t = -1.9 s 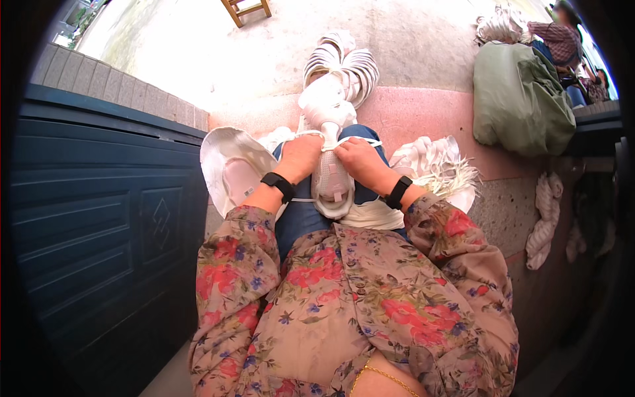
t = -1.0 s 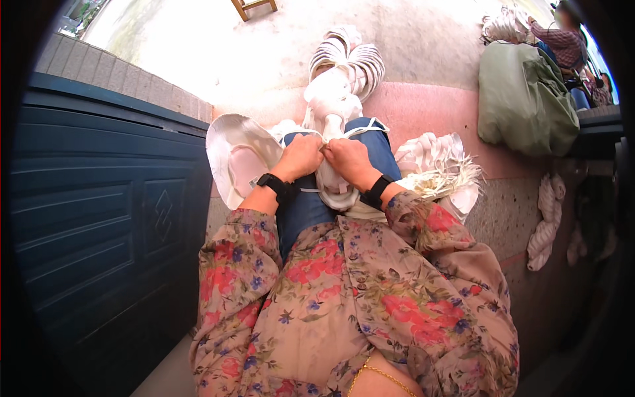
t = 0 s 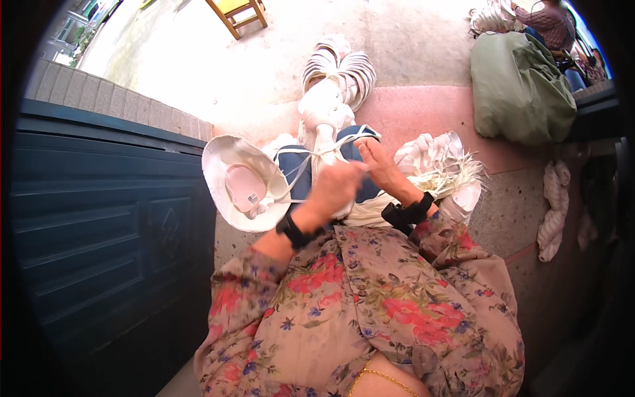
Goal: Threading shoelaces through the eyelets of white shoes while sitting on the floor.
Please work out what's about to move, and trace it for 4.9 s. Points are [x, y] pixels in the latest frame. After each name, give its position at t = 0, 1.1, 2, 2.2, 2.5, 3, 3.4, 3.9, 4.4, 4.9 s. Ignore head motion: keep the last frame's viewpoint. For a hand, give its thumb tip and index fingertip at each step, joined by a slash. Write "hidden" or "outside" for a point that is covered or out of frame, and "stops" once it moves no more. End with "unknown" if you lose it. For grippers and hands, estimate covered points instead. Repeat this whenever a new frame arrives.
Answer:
white mesh shoe upper: [327, 159] [332, 174] [332, 173] [333, 175] [332, 175] [335, 174] [332, 173] [328, 178] stops
flat white shoelace: [329, 150] [415, 107] [394, 82] [402, 90] [403, 101] [344, 163] [360, 155] [356, 135] [331, 152] [330, 160]
left hand: [353, 172]/[359, 169] [313, 130]/[314, 126] [337, 130]/[340, 127] [328, 129]/[332, 126] [313, 151]/[311, 151] [319, 147]/[317, 148] [317, 149]/[317, 149] [312, 118]/[317, 113] [134, 148]/[137, 140] [301, 163]/[303, 163]
right hand: [358, 145]/[356, 150] [557, 10]/outside unknown

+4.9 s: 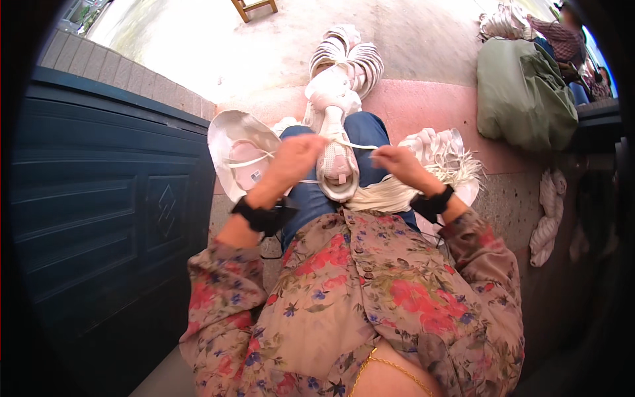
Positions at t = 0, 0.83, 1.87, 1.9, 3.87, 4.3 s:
left hand: [311, 142]/[313, 142] [314, 141]/[314, 142] [323, 149]/[319, 147] [322, 149]/[319, 147] [315, 127]/[318, 113] [319, 138]/[318, 134]
right hand: [381, 158]/[379, 156] [355, 142]/[352, 140] [357, 146]/[362, 144] [359, 146]/[363, 144] [355, 139]/[350, 141] [329, 149]/[331, 149]

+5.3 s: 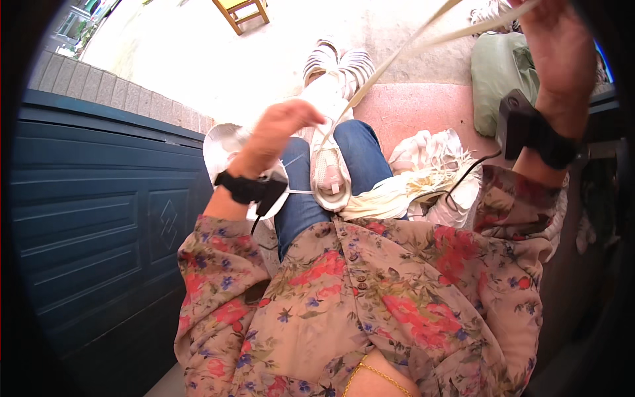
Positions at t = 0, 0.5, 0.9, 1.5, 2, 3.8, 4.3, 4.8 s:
flat white shoelace: [367, 87] [328, 150] [328, 153] [326, 151] [329, 151] [405, 129] [327, 152] [335, 152]
left hand: [309, 116]/[315, 122] [126, 132]/[128, 124] [313, 168]/[315, 164] [303, 162]/[303, 163] [309, 161]/[308, 158] [319, 121]/[320, 103] [306, 150]/[305, 143] [307, 156]/[304, 158]

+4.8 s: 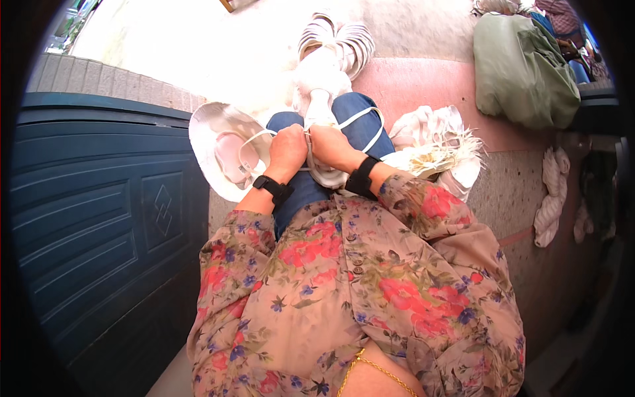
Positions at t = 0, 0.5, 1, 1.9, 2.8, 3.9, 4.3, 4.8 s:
flat white shoelace: [332, 127] [382, 95] [390, 96] [382, 89] [375, 93] [323, 126] [318, 125] [326, 130]
left hand: [303, 132]/[300, 134] [304, 132]/[301, 124] [329, 128]/[326, 127] [326, 123]/[320, 123] [335, 116]/[336, 119] [320, 136]/[319, 145] [317, 136]/[318, 140] [320, 135]/[324, 141]
right hand: [312, 138]/[314, 139] [560, 38]/[566, 63] [513, 0]/[528, 33] unknown

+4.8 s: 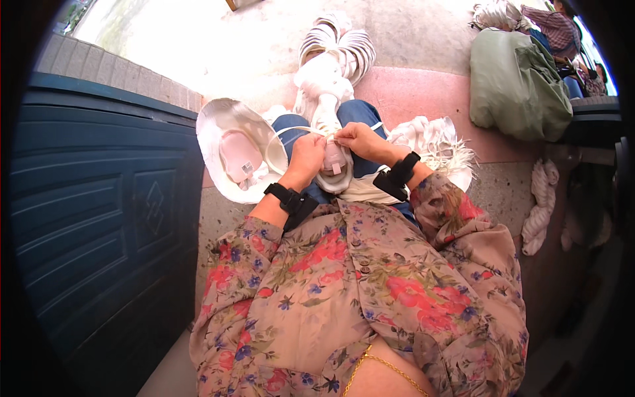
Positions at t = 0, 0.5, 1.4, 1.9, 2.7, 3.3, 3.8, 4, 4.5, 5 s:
flat white shoelace: [328, 135] [327, 134] [316, 130] [326, 133] [315, 126] [329, 133] [328, 132] [327, 133] [320, 126] [323, 128]
left hand: [323, 139]/[327, 145] [322, 141]/[328, 143] [311, 133]/[311, 143] [319, 139]/[318, 144] [330, 138]/[328, 143] [333, 138]/[331, 151] [331, 138]/[330, 147] [328, 141]/[324, 145] [331, 136]/[325, 140] [328, 136]/[326, 145]
right hand: [335, 143]/[335, 146] [335, 135]/[336, 136] [333, 147]/[329, 137] [344, 118]/[341, 123] [314, 114]/[314, 109] [345, 140]/[345, 132] [340, 132]/[341, 132] [340, 133]/[339, 135] [339, 134]/[340, 130] [338, 134]/[337, 129]

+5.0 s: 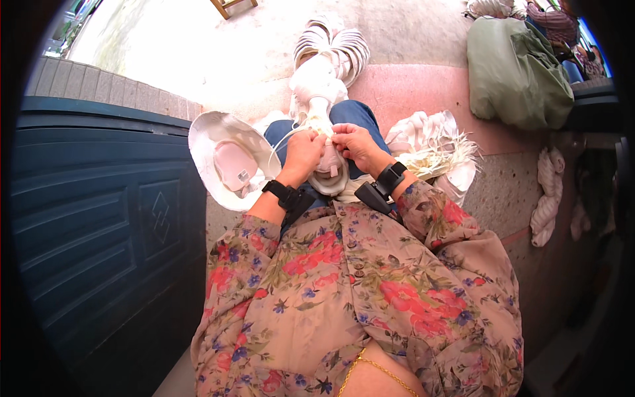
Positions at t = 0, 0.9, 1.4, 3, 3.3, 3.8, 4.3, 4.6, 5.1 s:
flat white shoelace: [319, 130] [329, 141] [324, 143] [329, 140] [336, 145] [324, 140] [321, 142] [320, 141] [334, 141]
left hand: [323, 138]/[322, 147] [208, 108]/[218, 112] [165, 142]/[166, 136] [322, 131]/[320, 126] [330, 132]/[329, 131] [321, 131]/[321, 126] [309, 145]/[299, 149] [304, 145]/[299, 144] [328, 136]/[328, 132]
right hand: [333, 135]/[332, 131] [456, 132]/[454, 125] [386, 132]/[384, 128] [344, 130]/[340, 124] [344, 131]/[340, 126] [328, 131]/[326, 127] [337, 135]/[334, 130] stops

